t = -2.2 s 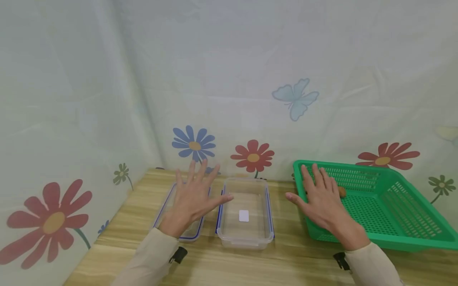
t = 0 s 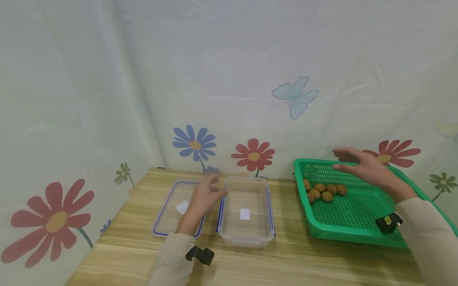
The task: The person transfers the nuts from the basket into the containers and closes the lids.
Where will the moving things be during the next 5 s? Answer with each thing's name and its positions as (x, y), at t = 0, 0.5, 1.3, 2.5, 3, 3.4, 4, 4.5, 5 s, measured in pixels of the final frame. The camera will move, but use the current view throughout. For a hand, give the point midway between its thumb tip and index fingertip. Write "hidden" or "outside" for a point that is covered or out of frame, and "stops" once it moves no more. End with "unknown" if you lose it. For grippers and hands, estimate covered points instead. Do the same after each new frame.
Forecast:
brown walnut: (341, 190) (341, 190) (341, 190) (342, 190) (341, 187) (338, 178) (330, 167) (320, 165) (306, 169)
right hand: (326, 158) (328, 164) (330, 174) (334, 186) (333, 183) (330, 175) (325, 166) (314, 164) (302, 168)

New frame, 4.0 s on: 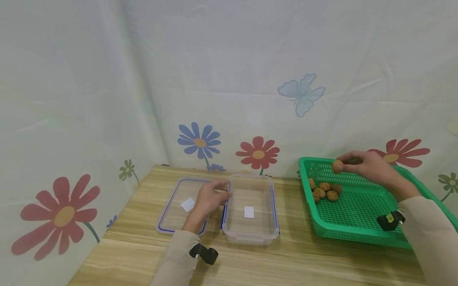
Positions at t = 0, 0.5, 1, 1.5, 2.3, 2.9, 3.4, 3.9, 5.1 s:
brown walnut: (337, 166) (327, 164) (313, 168) (298, 173) (264, 187) (249, 198) (243, 207) (236, 218) (234, 226)
right hand: (331, 164) (320, 162) (308, 166) (294, 171) (260, 185) (245, 195) (238, 204) (230, 214) (229, 221)

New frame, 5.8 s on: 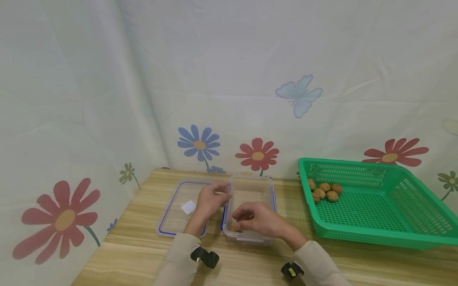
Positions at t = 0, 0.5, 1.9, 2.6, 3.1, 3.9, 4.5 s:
right hand: (230, 220) (238, 207) (306, 163) (319, 161) (323, 168) (327, 179) (327, 185)

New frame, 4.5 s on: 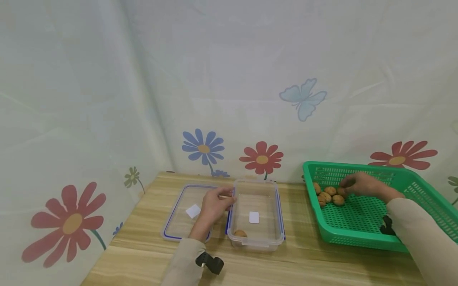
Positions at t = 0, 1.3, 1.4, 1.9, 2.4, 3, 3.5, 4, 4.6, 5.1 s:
brown walnut: (342, 191) (336, 180) (335, 178) (326, 170) (316, 171) (300, 181) (283, 192) (269, 204) (257, 220) (253, 230)
right hand: (333, 188) (328, 176) (327, 174) (320, 167) (310, 168) (296, 178) (279, 189) (265, 200) (251, 216) (247, 225)

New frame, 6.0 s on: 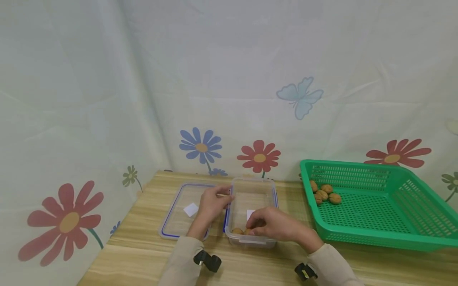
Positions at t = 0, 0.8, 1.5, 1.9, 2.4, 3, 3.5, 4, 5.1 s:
right hand: (244, 229) (247, 222) (267, 198) (283, 180) (303, 165) (314, 162) (319, 169) (320, 176) (325, 192)

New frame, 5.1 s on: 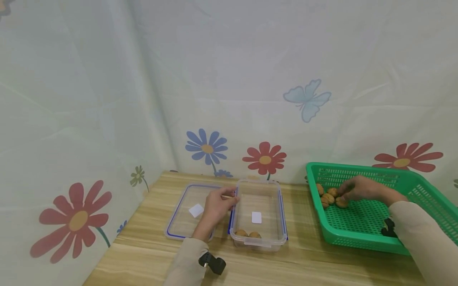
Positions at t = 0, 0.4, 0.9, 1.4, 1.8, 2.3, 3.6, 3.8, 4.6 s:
brown walnut: (341, 203) (342, 202) (341, 199) (339, 189) (335, 180) (327, 177) (290, 200) (284, 206) (273, 224)
right hand: (332, 195) (333, 198) (333, 195) (331, 186) (328, 178) (320, 175) (285, 199) (278, 204) (267, 221)

